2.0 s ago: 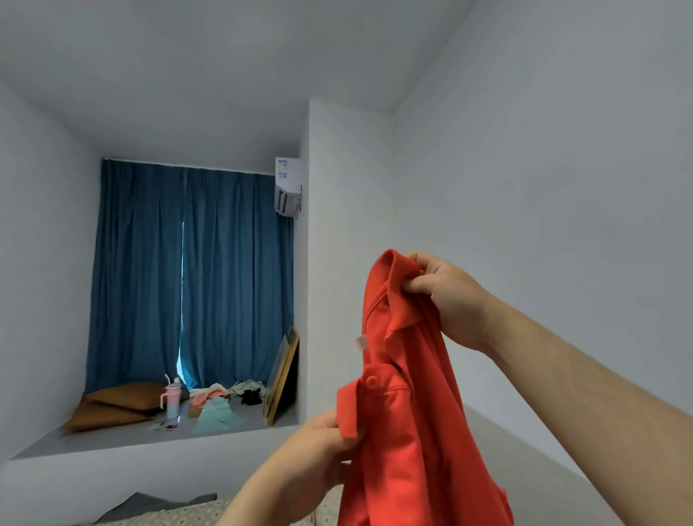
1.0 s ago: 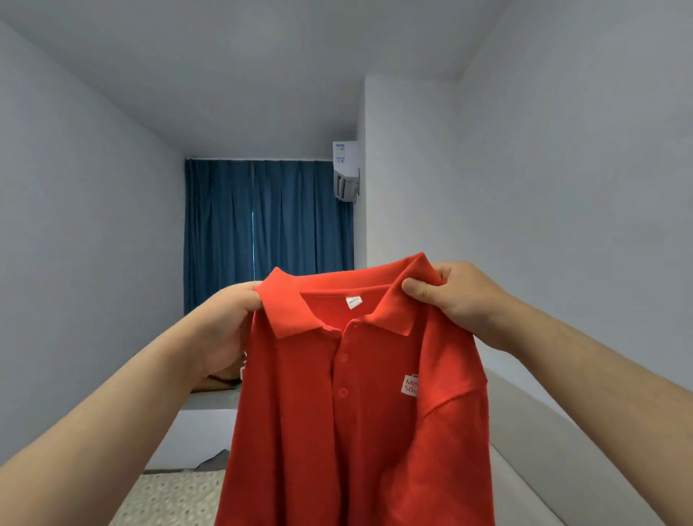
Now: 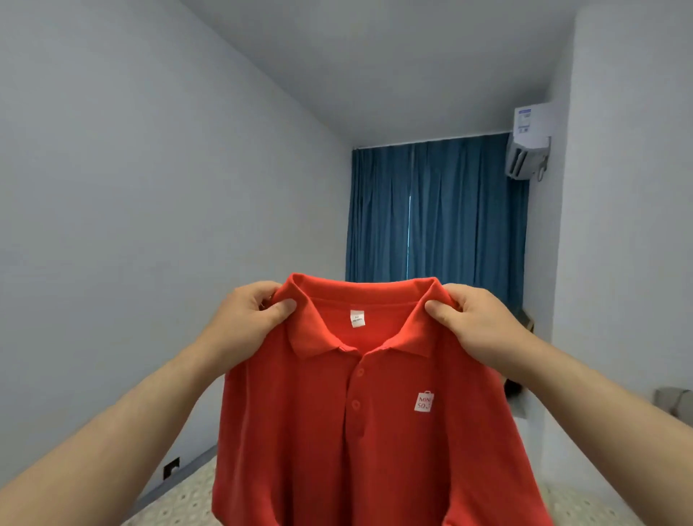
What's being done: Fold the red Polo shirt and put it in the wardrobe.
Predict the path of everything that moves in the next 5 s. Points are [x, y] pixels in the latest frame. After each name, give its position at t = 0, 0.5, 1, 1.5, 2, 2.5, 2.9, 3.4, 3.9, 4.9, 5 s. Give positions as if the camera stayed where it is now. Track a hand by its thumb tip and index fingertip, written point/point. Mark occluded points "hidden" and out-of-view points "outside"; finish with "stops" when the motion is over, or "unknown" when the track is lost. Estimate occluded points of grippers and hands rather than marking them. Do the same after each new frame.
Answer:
red polo shirt: [360, 428] [146, 433] outside outside outside outside outside outside outside outside outside
left hand: [292, 300]/[301, 305] [98, 336]/[107, 343] outside outside outside outside outside outside outside outside outside
right hand: [427, 300]/[424, 315] [215, 328]/[224, 337] [89, 400]/[115, 408] outside outside outside outside outside outside outside outside

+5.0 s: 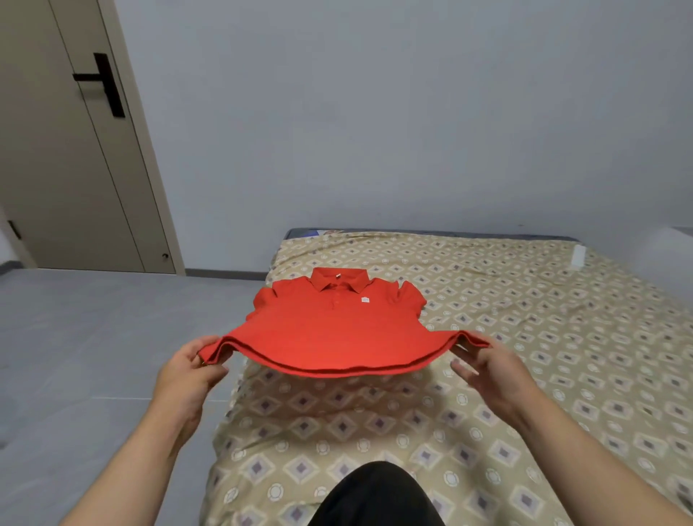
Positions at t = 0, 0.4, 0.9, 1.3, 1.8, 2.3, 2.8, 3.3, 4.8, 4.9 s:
red polo shirt: [339, 328] [343, 324] [343, 396] [334, 394] [333, 380] [330, 375] [331, 379] [332, 380] [334, 405] [337, 408]
left hand: [217, 374]/[218, 345] [182, 322]/[189, 320] [223, 387]/[228, 394] [229, 342]/[233, 348] [253, 349]/[240, 352] [227, 370]/[222, 368] [219, 389]/[204, 384] [258, 349]/[263, 345] [271, 370]/[286, 348] [300, 397]/[320, 383]
right hand: [472, 366]/[458, 336] [493, 319]/[483, 318] [460, 382]/[455, 391] [443, 343]/[441, 350] [426, 348]/[436, 351] [413, 348]/[414, 334] [450, 372]/[458, 362] [402, 337]/[400, 334] [375, 401]/[369, 380] [377, 405]/[368, 384]

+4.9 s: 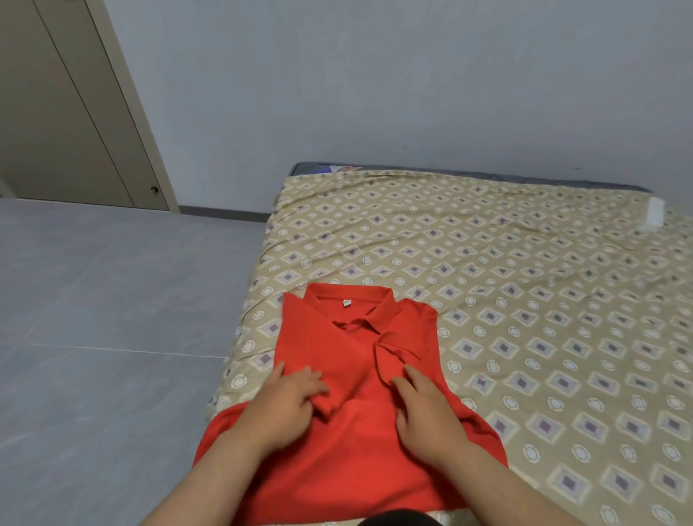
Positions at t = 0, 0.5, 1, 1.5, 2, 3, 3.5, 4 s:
red polo shirt: [352, 412] [357, 413] [357, 417] [366, 422] [365, 349] [376, 343] [368, 362] [355, 361]
left hand: [304, 401]/[331, 378] [281, 421]/[276, 404] [237, 460]/[223, 431] [207, 480]/[219, 476] [227, 257]/[205, 245] [178, 285]/[166, 285] [236, 246]/[214, 224] [302, 392]/[286, 384]
right hand: [405, 410]/[392, 377] [446, 424]/[452, 403] [476, 440]/[479, 445] [528, 390]/[515, 384] [495, 257]/[503, 259] [579, 309]/[587, 274] [491, 285]/[502, 248] [437, 381]/[445, 379]

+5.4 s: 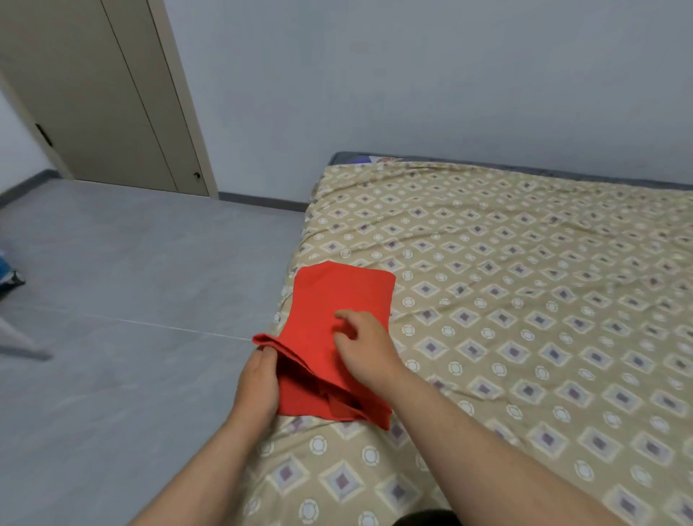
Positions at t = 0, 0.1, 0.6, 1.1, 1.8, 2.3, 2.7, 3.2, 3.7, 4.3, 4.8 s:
red polo shirt: [334, 336] [335, 335] [345, 373] [305, 438] [59, 227] hidden hidden hidden hidden hidden hidden
left hand: [271, 341]/[289, 346] [258, 336]/[274, 340] [307, 408]/[304, 401] [290, 466]/[312, 411] [6, 212]/[42, 200] unknown
right hand: [340, 332]/[334, 313] [342, 377]/[334, 359] [381, 413]/[379, 395] [334, 418]/[325, 405] [65, 165]/[78, 173] unknown

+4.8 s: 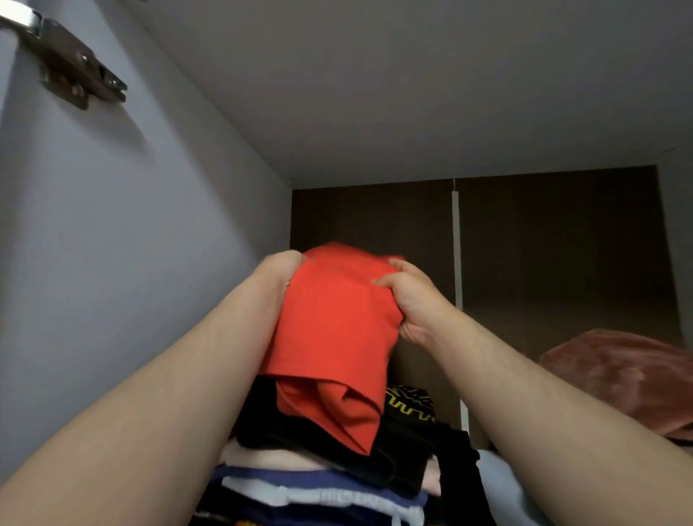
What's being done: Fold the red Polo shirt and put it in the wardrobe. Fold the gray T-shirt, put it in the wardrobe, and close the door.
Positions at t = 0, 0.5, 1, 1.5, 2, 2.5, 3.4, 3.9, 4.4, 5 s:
red polo shirt: [336, 336] [324, 391] [329, 392] [315, 388] outside outside hidden hidden hidden hidden
left hand: [307, 265]/[313, 268] [315, 381]/[303, 383] [327, 365]/[318, 371] [357, 403]/[330, 382] outside unknown
right hand: [373, 291]/[380, 261] [326, 376]/[335, 376] [357, 387]/[355, 367] [396, 422]/[397, 432] outside unknown

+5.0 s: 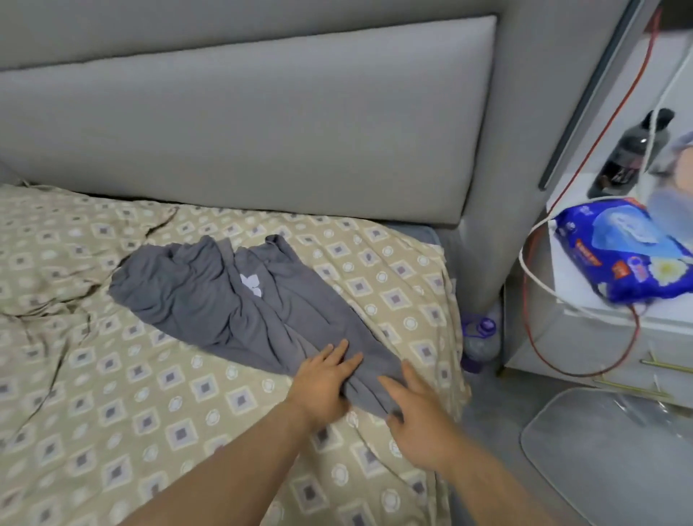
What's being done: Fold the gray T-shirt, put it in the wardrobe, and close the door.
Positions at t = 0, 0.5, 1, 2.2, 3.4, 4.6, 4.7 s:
gray T-shirt: [254, 309] [212, 346] outside outside outside hidden outside
left hand: [349, 390]/[359, 350] [308, 429]/[323, 431] outside outside outside outside unknown
right hand: [388, 406]/[379, 366] [371, 497]/[380, 462] outside outside outside unknown

